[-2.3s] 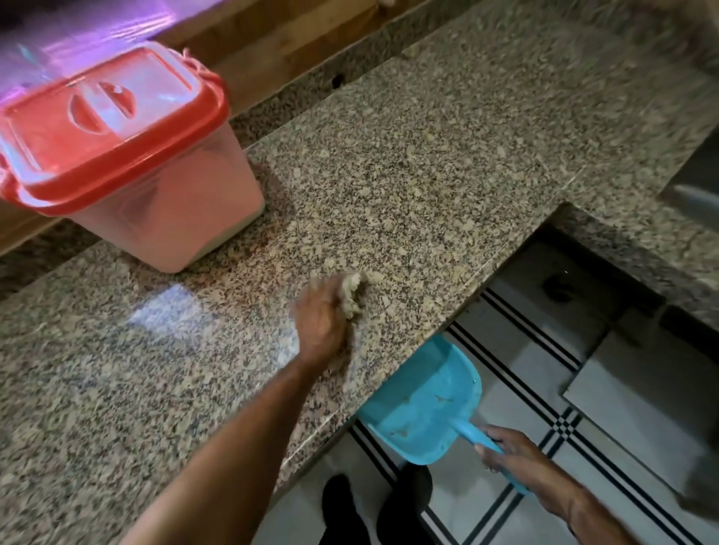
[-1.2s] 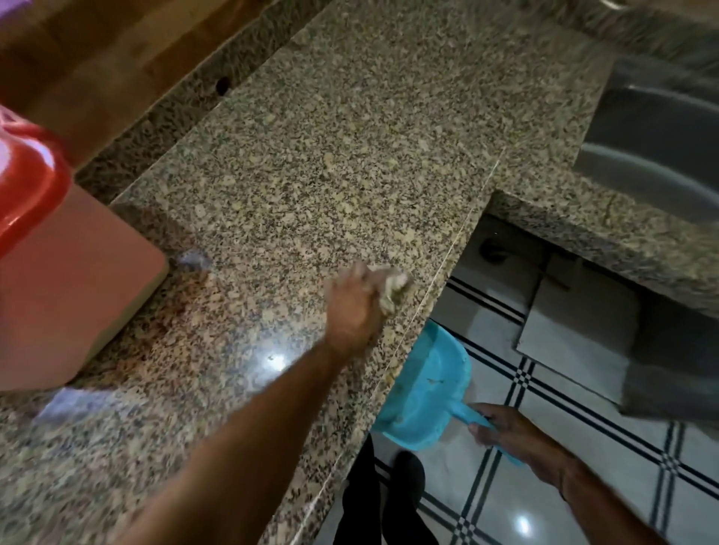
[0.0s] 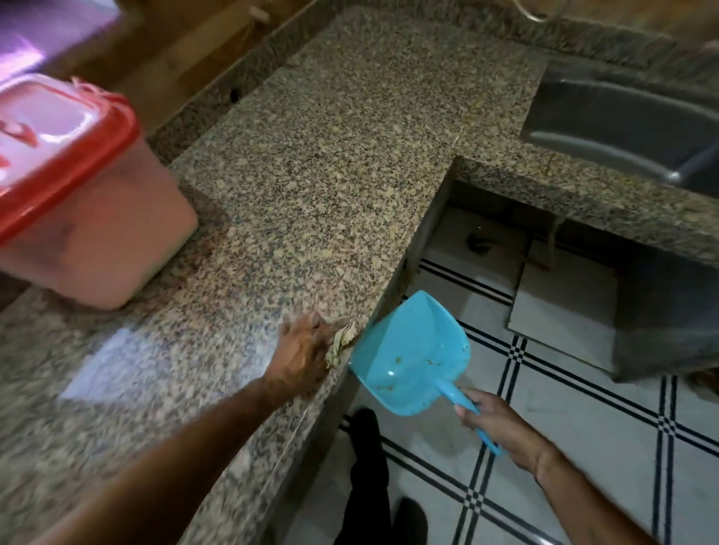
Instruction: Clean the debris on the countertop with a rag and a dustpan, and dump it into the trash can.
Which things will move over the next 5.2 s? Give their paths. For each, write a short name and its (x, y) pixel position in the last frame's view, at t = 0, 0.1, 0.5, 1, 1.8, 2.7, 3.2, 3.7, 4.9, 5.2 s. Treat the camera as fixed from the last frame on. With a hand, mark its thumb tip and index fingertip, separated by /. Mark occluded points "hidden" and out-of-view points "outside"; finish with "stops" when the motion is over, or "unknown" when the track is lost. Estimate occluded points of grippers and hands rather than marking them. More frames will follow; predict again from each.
small off-white rag: (340, 343) (338, 350) (287, 300) (270, 330) (191, 390) (258, 441) (308, 366) (335, 350) (294, 361) (338, 364)
blue plastic dustpan: (412, 357) (415, 369) (375, 429) (353, 456) (345, 461) (365, 466) (388, 452) (379, 422) (369, 427) (376, 438)
left hand: (326, 334)/(342, 319) (324, 340)/(339, 327) (275, 290)/(293, 277) (259, 321)/(272, 306) (176, 402)/(172, 376) (253, 482)/(236, 451) (297, 384)/(282, 359) (319, 349)/(318, 332) (280, 355)/(279, 349) (330, 367)/(328, 347)
right hand: (456, 411)/(446, 400) (457, 427)/(449, 418) (427, 487)/(420, 478) (394, 519)/(391, 501) (386, 523)/(377, 507) (431, 505)/(418, 491) (450, 482)/(438, 473) (440, 454)/(427, 448) (427, 460)/(415, 452) (436, 476)/(425, 467)

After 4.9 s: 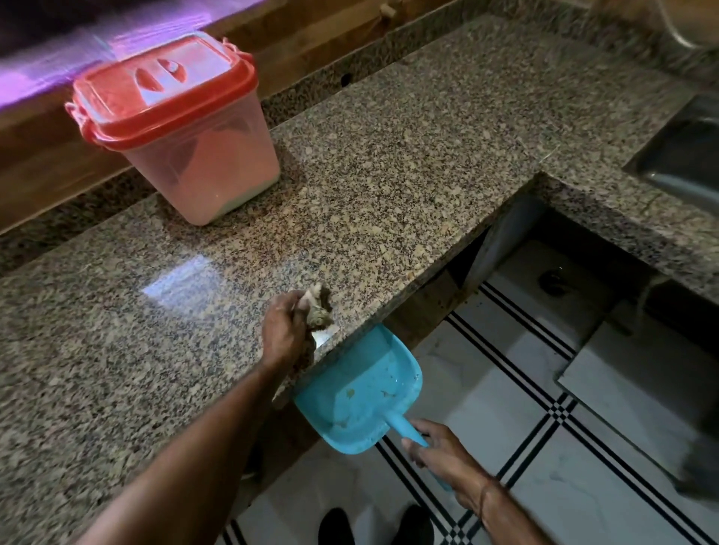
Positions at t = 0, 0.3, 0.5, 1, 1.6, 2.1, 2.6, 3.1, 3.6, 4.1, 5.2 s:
small off-white rag: (316, 308) (351, 323) (336, 330) (339, 392) (322, 331) (293, 362) (234, 458) outside outside outside outside
blue plastic dustpan: (362, 392) (365, 405) (358, 401) (363, 401) (357, 418) (345, 416) (313, 448) outside outside outside outside
left hand: (305, 297)/(307, 295) (342, 321)/(349, 307) (331, 324)/(328, 335) (335, 395)/(329, 398) (314, 330)/(312, 319) (286, 363)/(286, 371) (222, 464)/(225, 447) outside outside outside outside
right hand: (404, 443)/(396, 432) (409, 462)/(401, 450) (405, 462)/(397, 450) (392, 465)/(381, 454) (391, 483)/(385, 476) (370, 497)/(367, 489) (336, 538)/(325, 529) outside outside outside outside

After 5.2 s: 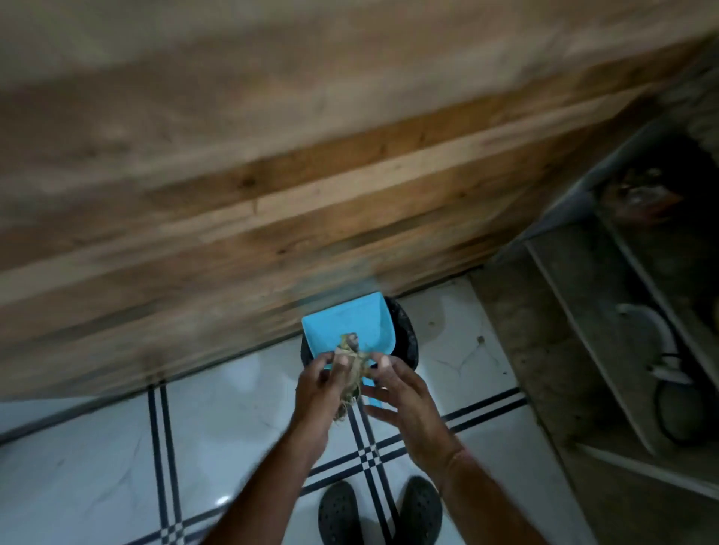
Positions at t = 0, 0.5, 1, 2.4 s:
small off-white rag: (349, 369) (645, 471) hidden outside
left hand: (348, 352)/(352, 356) (660, 399)/(648, 362) unknown
right hand: (378, 363)/(363, 364) outside unknown

